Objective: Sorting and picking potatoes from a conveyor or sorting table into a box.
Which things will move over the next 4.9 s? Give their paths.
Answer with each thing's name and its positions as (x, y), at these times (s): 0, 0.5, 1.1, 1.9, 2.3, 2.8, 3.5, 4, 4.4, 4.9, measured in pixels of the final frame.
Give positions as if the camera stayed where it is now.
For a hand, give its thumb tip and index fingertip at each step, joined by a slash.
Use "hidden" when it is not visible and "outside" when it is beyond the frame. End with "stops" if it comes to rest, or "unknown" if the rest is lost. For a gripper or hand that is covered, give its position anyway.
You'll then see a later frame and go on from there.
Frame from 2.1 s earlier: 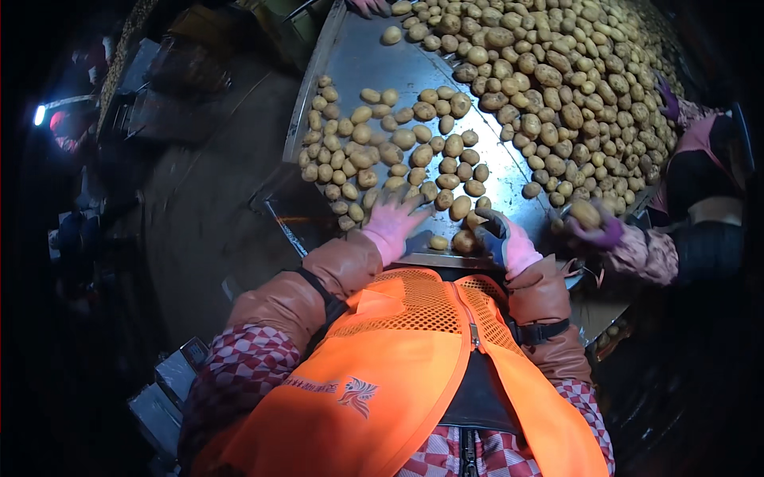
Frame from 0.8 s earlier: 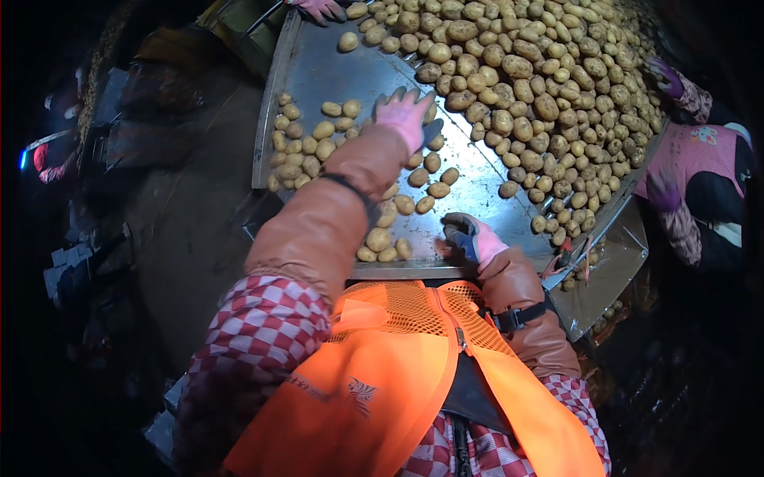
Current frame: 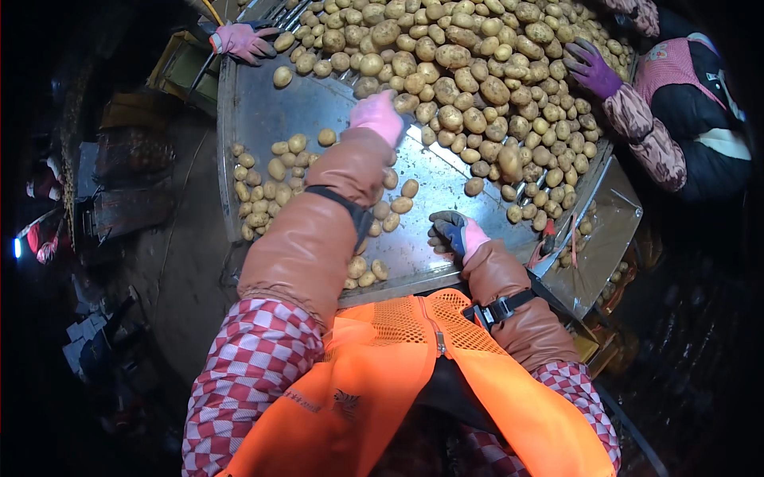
oval yellow potato: hidden (449, 216) (633, 290) hidden hidden hidden hidden hidden hidden hidden
elongated potato: (511, 162) (511, 162) (511, 162) (457, 236) (579, 297) hidden hidden hidden hidden hidden
left hand: (397, 117)/(389, 99) (348, 182)/(346, 168) (344, 219)/(346, 191) (354, 222)/(348, 200) (327, 217)/(337, 192) (379, 234)/(374, 216) (308, 183)/(296, 167) (351, 250)/(352, 234) (375, 187)/(376, 167) (314, 221)/(319, 209)
right hand: (436, 224)/(432, 219) (475, 183)/(440, 178) (641, 299)/(637, 279) (482, 241)/(456, 218) (600, 294)/(587, 279) (557, 253)/(536, 232) (461, 224)/(450, 214) (442, 225)/(433, 216) (407, 210)/(410, 186) (454, 219)/(451, 211)

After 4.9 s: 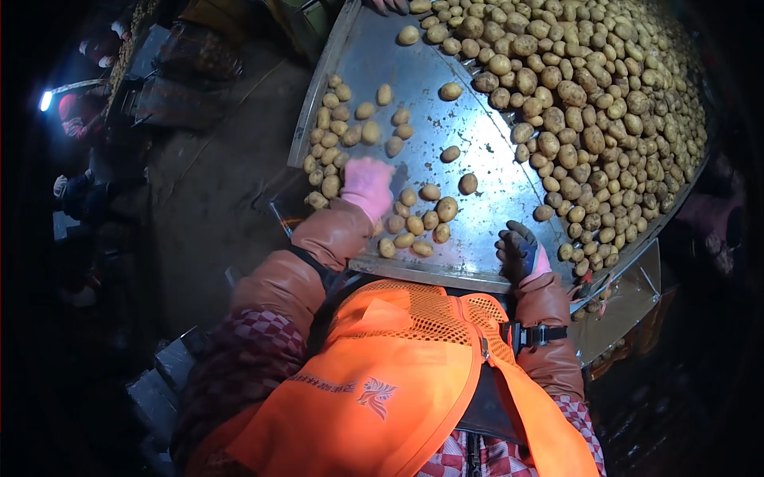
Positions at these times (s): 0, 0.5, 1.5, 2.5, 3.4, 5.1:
left hand: (384, 179)/(392, 171) (362, 155)/(365, 141) (425, 226)/(440, 213) (413, 133)/(405, 120) (370, 210)/(364, 190) (348, 192)/(338, 158)
right hand: (511, 233)/(507, 225) (514, 226)/(507, 223) (516, 221)/(508, 217) (523, 222)/(518, 222) (524, 218)/(519, 217) (572, 105)/(591, 100)

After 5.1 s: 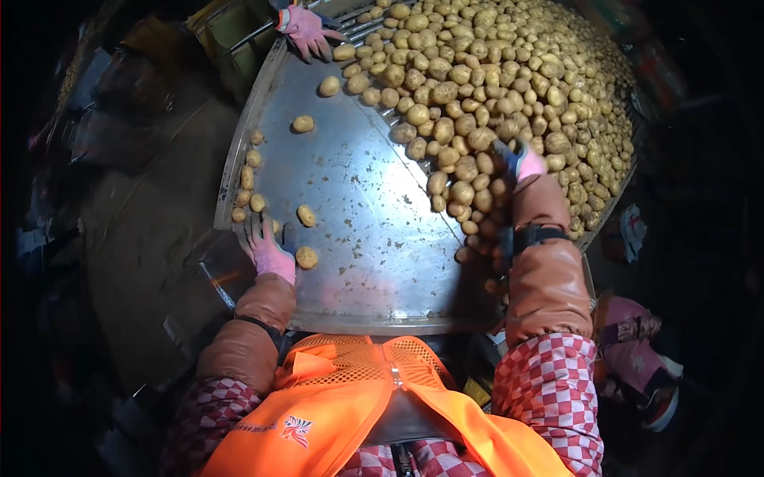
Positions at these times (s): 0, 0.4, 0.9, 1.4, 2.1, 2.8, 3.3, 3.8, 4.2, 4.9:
round brown potato: hidden hidden hidden hidden hidden (458, 303) (536, 360) hidden hidden hidden
left hand: (276, 246)/(265, 213) (278, 247)/(265, 211) (297, 244)/(279, 212) (296, 243)/(277, 209) (297, 243)/(277, 211) (271, 229)/(259, 194) (259, 225)/(257, 191) (276, 214)/(266, 192) (308, 216)/(290, 195) (404, 228)/(411, 204)
right hand: (495, 145)/(515, 138) (445, 190)/(454, 172) (452, 109)/(467, 80) (385, 171)/(402, 138) (446, 193)/(451, 169) (479, 283)/(454, 266) (560, 357)/(548, 344) (575, 361)/(578, 343) (435, 262)/(442, 243) (502, 247)/(495, 239)

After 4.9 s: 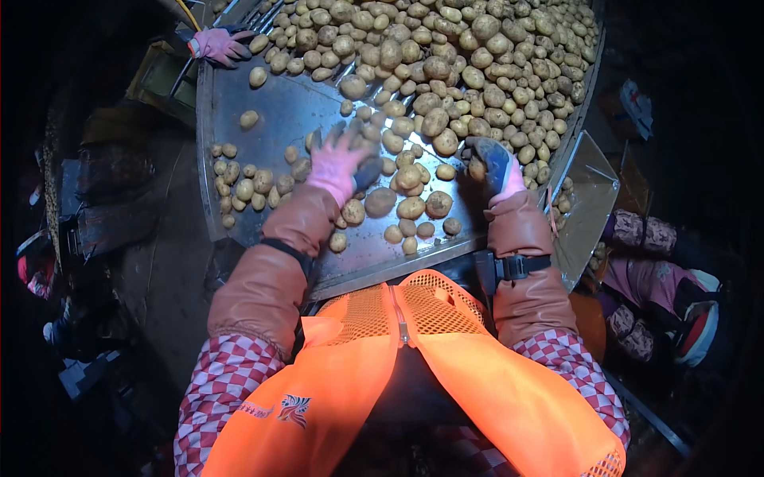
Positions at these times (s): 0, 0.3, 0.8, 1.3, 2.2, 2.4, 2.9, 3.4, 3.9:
spotted yellow potato: (476, 168) (465, 180) (445, 201) (449, 202) (468, 193) (463, 193) (458, 235) (510, 249) (513, 246)
round dirty potato: (380, 202) (380, 202) (381, 172) (440, 173) (479, 159) (470, 157) (457, 195) (524, 210) (526, 209)
large yellow potato: hidden hidden hidden hidden (447, 169) (440, 170) (428, 186) (493, 189) (496, 189)
smooth pale potato: hidden hidden hidden hidden hidden hidden (429, 218) (491, 224) (494, 223)
left hand: (373, 169)/(371, 144) (296, 151)/(287, 132) (377, 179)/(384, 162) (398, 61)/(390, 42) (428, 63)/(421, 57) (393, 73)/(391, 55) (438, 185)/(443, 167) (450, 152)/(463, 134) (470, 104)/(479, 86)
right hand: (478, 147)/(469, 142) (426, 203)/(425, 203) (443, 165)/(423, 166) (462, 162)/(427, 160) (479, 154)/(451, 155) (476, 148)/(455, 143) (479, 174)/(432, 168) (545, 200)/(516, 175) (553, 195)/(520, 169)

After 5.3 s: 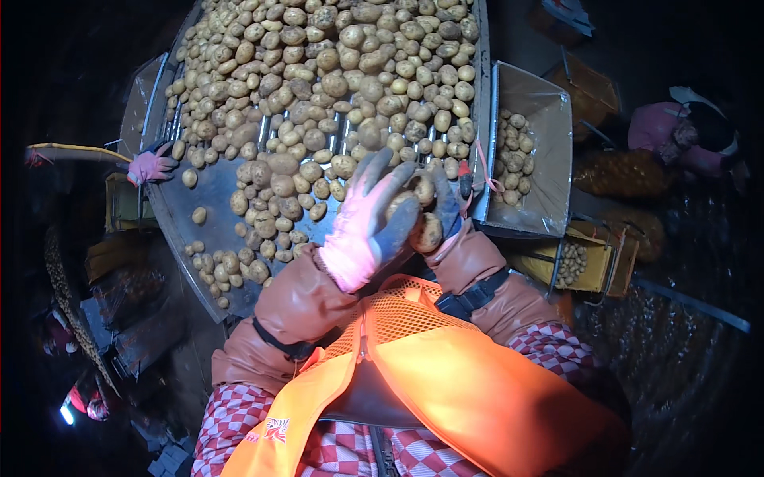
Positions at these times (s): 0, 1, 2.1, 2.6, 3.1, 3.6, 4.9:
spotted yellow potato: (426, 233) (413, 234) (488, 251) (490, 266) (521, 300) (501, 281) (457, 278)
round dirty potato: (421, 190) (406, 181) hidden hidden hidden hidden hidden
large yellow potato: hidden (363, 185) (458, 184) (464, 201) (514, 232) (479, 215) (419, 216)
smooth pale potato: hidden (380, 219) (461, 225) (465, 238) (504, 271) (479, 256) (429, 256)
large oval potato: (400, 211) (394, 196) (488, 208) (491, 223) (532, 264) (509, 240) (453, 238)
left hand: (409, 204)/(402, 165) (312, 212)/(302, 194) (355, 191)/(359, 170) (371, 215)/(361, 188) (503, 143)/(494, 116) (228, 244)/(234, 238) (269, 222)/(265, 212)
right hand: (454, 174)/(408, 169) (415, 158)/(377, 187) (510, 185)/(455, 173) (505, 211)/(461, 201) (564, 249)/(516, 217) (522, 227)/(477, 209) (450, 229)/(414, 217)

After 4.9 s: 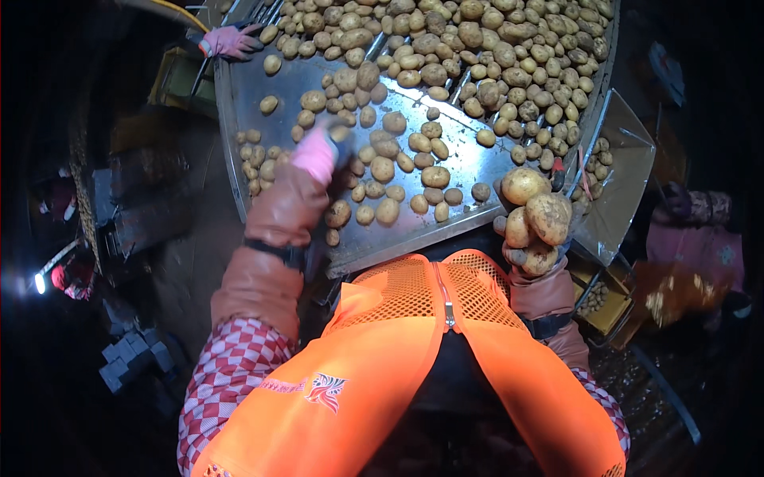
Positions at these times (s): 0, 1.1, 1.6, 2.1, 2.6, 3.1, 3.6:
spotted yellow potato: (537, 258) (531, 256) (524, 247) (501, 252) (519, 244) (625, 249) (605, 233)
round dirty potato: hidden hidden hidden (512, 207) (524, 197) (640, 223) (618, 210)
large yellow potato: (525, 186) (514, 187) (502, 180) (472, 189) (492, 177) (631, 195) (607, 186)
smooth pale potato: (519, 227) (508, 225) (500, 219) (472, 227) (565, 224) (623, 223) (601, 211)
large oval potato: (548, 218) (532, 214) (523, 204) (493, 206) (491, 206) (610, 215) (590, 201)
oblong brown potato: hidden (385, 94) (434, 153) (421, 188) (460, 181) (635, 177) (609, 163)
plump tan potato: hidden (369, 123) (434, 190) (418, 226) (456, 223) (623, 201) (600, 185)
left hand: (350, 135)/(346, 125) (356, 81)/(404, 92) (396, 122)/(459, 141) (436, 244)/(425, 165) (463, 219)/(486, 180) (633, 211)/(637, 187) (606, 192)/(610, 168)
right hand: (552, 209)/(517, 186) (574, 200)/(507, 184) (562, 193)/(534, 211) (527, 194)/(481, 192) (560, 186)/(492, 174) (661, 224)/(640, 189) (629, 213)/(617, 189)

